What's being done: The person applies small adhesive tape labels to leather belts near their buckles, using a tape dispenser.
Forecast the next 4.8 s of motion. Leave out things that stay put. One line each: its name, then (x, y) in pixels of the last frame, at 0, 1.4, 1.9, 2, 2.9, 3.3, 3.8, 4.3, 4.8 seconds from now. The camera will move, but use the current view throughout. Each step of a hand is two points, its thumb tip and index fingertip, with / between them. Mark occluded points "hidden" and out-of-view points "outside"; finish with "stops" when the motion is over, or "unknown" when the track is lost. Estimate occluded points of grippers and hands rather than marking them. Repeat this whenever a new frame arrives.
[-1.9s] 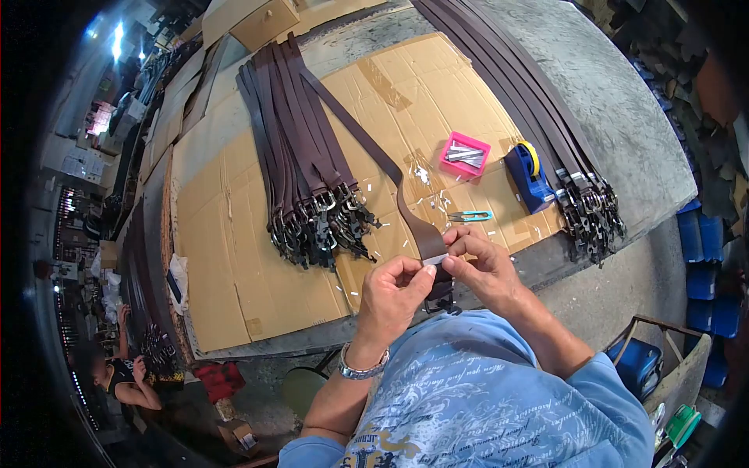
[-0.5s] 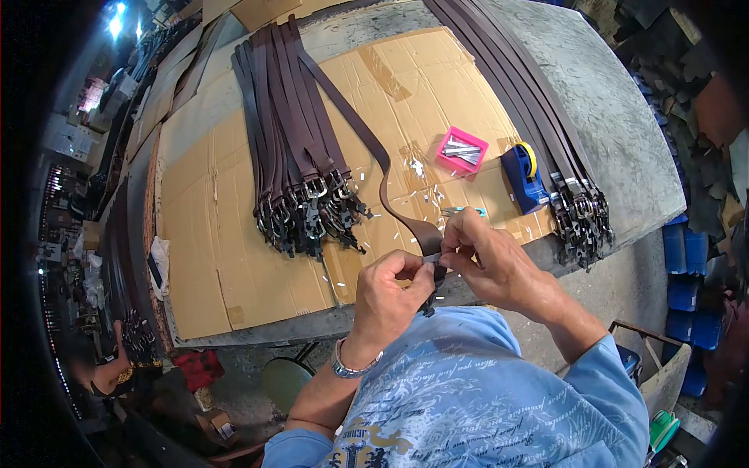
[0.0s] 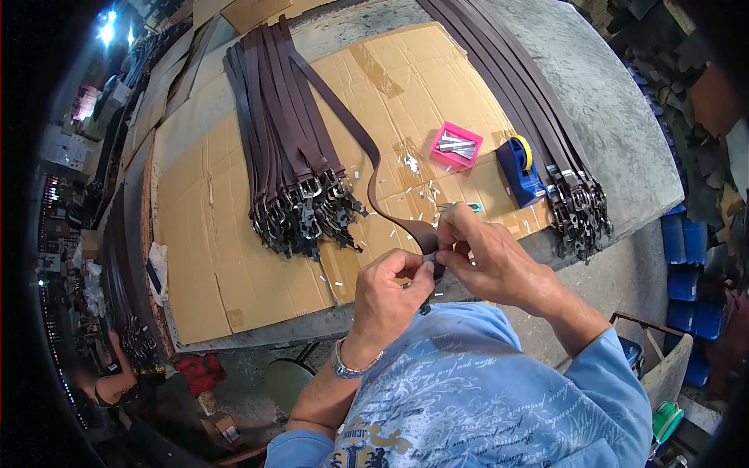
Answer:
brown leather belt: (376, 158) (394, 164) (396, 169) (395, 170) (391, 168) (393, 169) (396, 171) (392, 169) (389, 166)
right hand: (446, 255)/(452, 231) (448, 265)/(454, 260) (452, 283)/(459, 274) (457, 282)/(462, 271) (452, 269)/(457, 255) (451, 267)/(456, 261) (456, 258)/(466, 220) (442, 262)/(454, 222) (444, 270)/(451, 262)

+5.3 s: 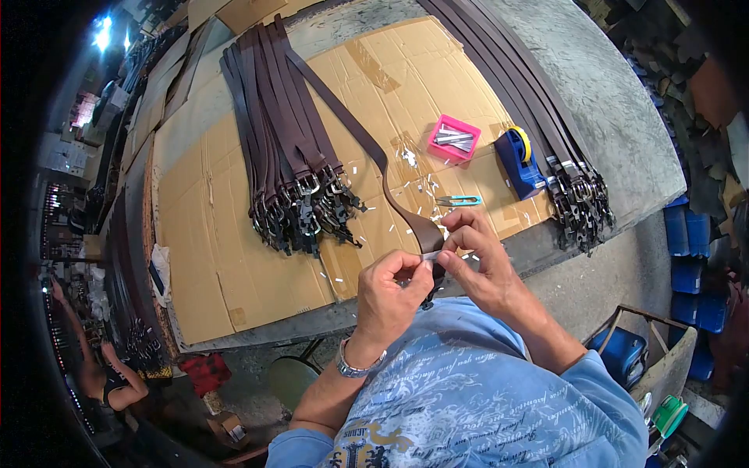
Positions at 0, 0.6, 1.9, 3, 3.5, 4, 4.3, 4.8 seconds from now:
brown leather belt: (382, 159) (379, 158) (405, 165) (426, 166) (434, 171) (425, 178) (423, 177) (419, 176)
small white label: (431, 256) (430, 256) (437, 254) (438, 254) (444, 247) (464, 241) (458, 244) (450, 244)
piece of clear tape: hidden hidden hidden hidden (548, 183) (482, 253) (473, 256) (461, 253)
left hand: (427, 264)/(423, 268) (429, 265)/(425, 268) (435, 254)/(430, 267) (439, 266)/(435, 252) (442, 265)/(431, 240) (465, 255)/(466, 250) (461, 260)/(457, 262) (453, 259)/(450, 258)
right hand: (441, 260)/(449, 253) (440, 258)/(450, 248) (455, 243)/(450, 223) (546, 176)/(544, 177) (552, 194)/(560, 181) (494, 245)/(489, 218) (485, 252)/(480, 225) (470, 261)/(475, 234)

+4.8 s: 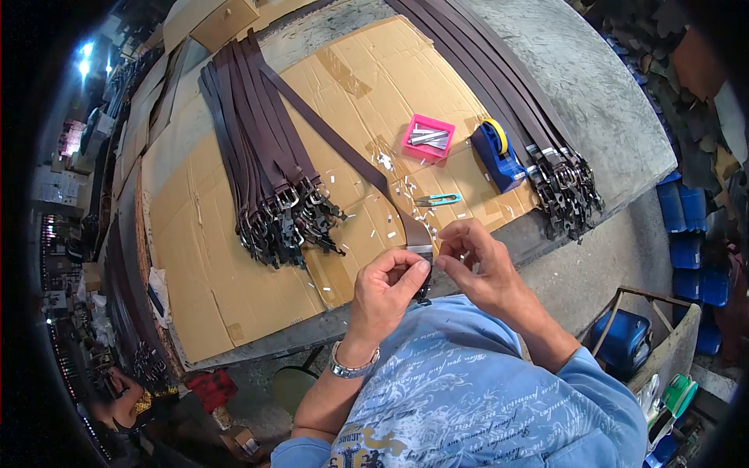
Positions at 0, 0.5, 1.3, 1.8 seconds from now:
left hand: (423, 264)/(421, 263) (416, 274)/(407, 237) (421, 277)/(411, 239) (416, 262)/(398, 243)

